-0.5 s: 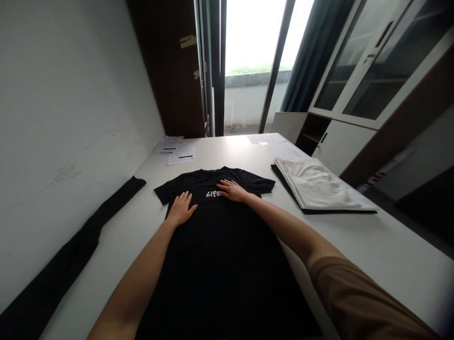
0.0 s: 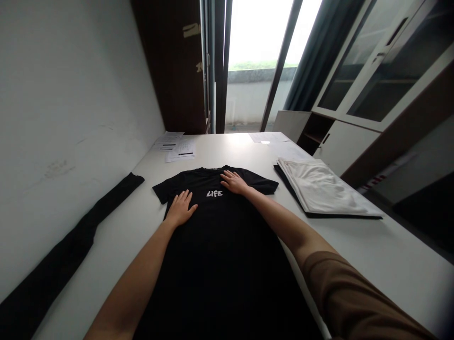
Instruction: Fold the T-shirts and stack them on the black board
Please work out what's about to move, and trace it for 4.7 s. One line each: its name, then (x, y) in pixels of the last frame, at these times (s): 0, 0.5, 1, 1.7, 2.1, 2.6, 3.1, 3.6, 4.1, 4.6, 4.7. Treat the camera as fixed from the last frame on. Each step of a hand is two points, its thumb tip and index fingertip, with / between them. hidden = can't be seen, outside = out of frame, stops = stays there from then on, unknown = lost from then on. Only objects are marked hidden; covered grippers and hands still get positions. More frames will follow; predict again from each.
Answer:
right hand: (221, 182)/(220, 175) (225, 184)/(226, 174) (226, 190)/(225, 179) unknown

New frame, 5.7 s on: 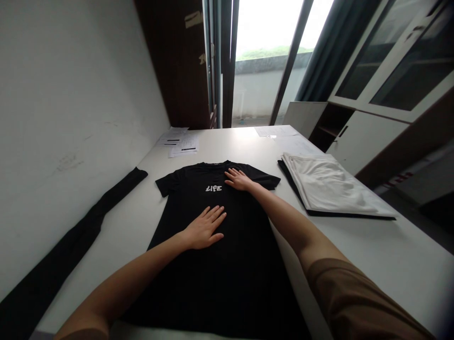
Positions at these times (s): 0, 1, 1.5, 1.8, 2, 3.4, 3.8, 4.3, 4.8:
black T-shirt with white and yellow print: (214, 228) (214, 227) (215, 227) (217, 227) (214, 228) (197, 233) stops
left hand: (223, 237)/(228, 215) (225, 235)/(230, 215) (267, 269)/(281, 258) (284, 277)/(292, 278) (287, 281)/(290, 282) (233, 317)/(233, 300) (233, 302)/(234, 292) (231, 305)/(234, 293) (232, 314)/(229, 304)
right hand: (225, 182)/(225, 173) (267, 177)/(276, 173) (263, 172)/(263, 169) (260, 166)/(258, 166) (258, 168)/(255, 168) (205, 166)/(204, 164) (224, 168)/(222, 164) (215, 168)/(213, 166) (217, 169)/(216, 164)

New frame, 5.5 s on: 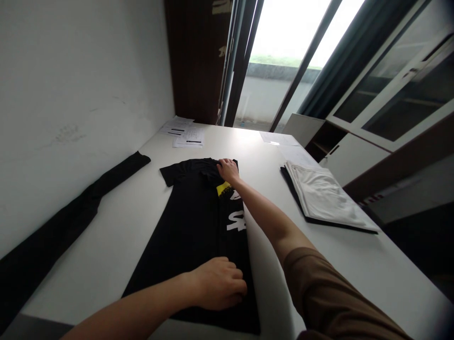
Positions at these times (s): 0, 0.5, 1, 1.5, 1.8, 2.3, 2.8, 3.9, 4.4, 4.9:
left hand: (240, 303)/(240, 294) (240, 303)/(243, 295) (239, 302)/(243, 296) (243, 297)/(244, 294) (242, 286)/(250, 269) (255, 331)/(269, 300) (194, 208)/(196, 200) (159, 250)/(156, 250) (162, 252)/(161, 252) (198, 268)/(196, 263)
right hand: (217, 165)/(219, 163) (207, 171)/(208, 171) (207, 167)/(208, 169) (227, 169)/(231, 165) (229, 169)/(232, 163) (224, 196)/(224, 182) (226, 193)/(225, 181) (161, 175)/(170, 170) (177, 158)/(179, 160) (201, 158)/(202, 157)

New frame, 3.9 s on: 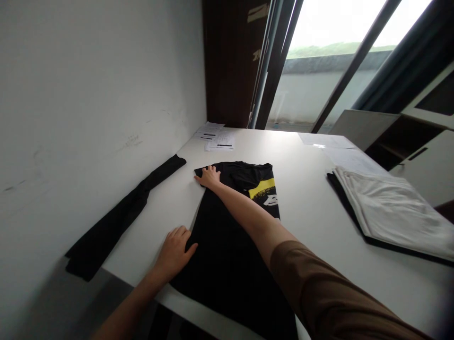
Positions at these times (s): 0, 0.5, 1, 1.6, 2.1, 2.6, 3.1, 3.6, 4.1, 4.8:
black T-shirt with white and yellow print: (234, 234) (240, 235) (245, 232) (254, 229) (253, 228) (253, 226) (254, 225) (255, 226) (254, 226) (253, 223)
left hand: (194, 242)/(192, 242) (197, 244)/(196, 244) (231, 265)/(228, 260) (270, 291)/(264, 284) (262, 236)/(262, 236) (267, 242)/(273, 230) (265, 241)/(270, 228) stops
right hand: (196, 176)/(203, 172) (210, 161)/(212, 163) (233, 161)/(233, 160) (261, 164)/(261, 163) (271, 171)/(271, 166) (244, 165)/(244, 162) (243, 160)/(244, 161) (245, 160)/(248, 163) (239, 162)/(236, 160) (279, 165)/(278, 163)

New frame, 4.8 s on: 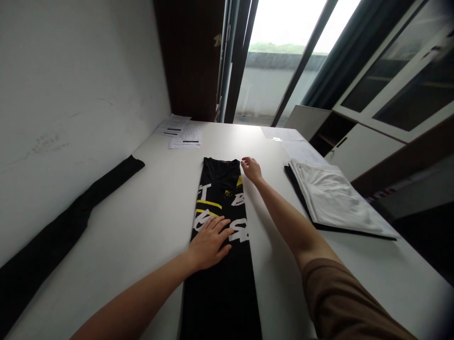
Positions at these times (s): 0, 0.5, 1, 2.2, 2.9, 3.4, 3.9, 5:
black T-shirt with white and yellow print: (221, 227) (220, 227) (220, 227) (220, 219) (222, 223) (231, 202) (229, 213) (228, 220)
left hand: (229, 247)/(236, 233) (223, 195)/(223, 187) (223, 177)/(217, 167) (209, 204)/(211, 192) (210, 214)/(216, 208) (223, 223)/(224, 219) (219, 239)/(217, 242) (209, 186)/(216, 194)
right hand: (243, 162)/(242, 160) (224, 182)/(222, 174) (230, 180)/(231, 172) (247, 230)/(237, 214) (243, 265)/(229, 264) unknown

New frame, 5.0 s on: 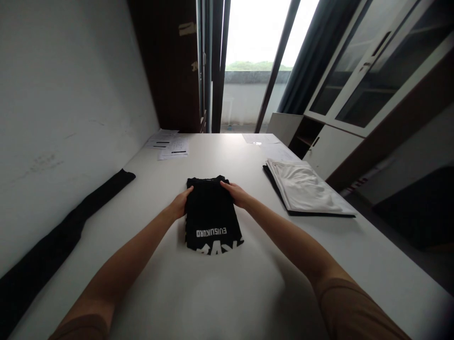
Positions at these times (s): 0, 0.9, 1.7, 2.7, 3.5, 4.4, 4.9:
black T-shirt with white and yellow print: (211, 213) (210, 203) (210, 204) (210, 204) (210, 204) (210, 210) (208, 206)
left hand: (194, 187)/(201, 194) (194, 180)/(194, 179) (201, 184)/(196, 177) (218, 236)/(227, 223) (198, 211)/(195, 199) (215, 251)/(224, 236) (201, 234)/(213, 227)
right hand: (220, 182)/(218, 187) (216, 174)/(218, 176) (211, 184)/(214, 177) (212, 188)/(211, 180) (224, 217)/(223, 203) (236, 244)/(229, 226) (234, 223)/(230, 221)

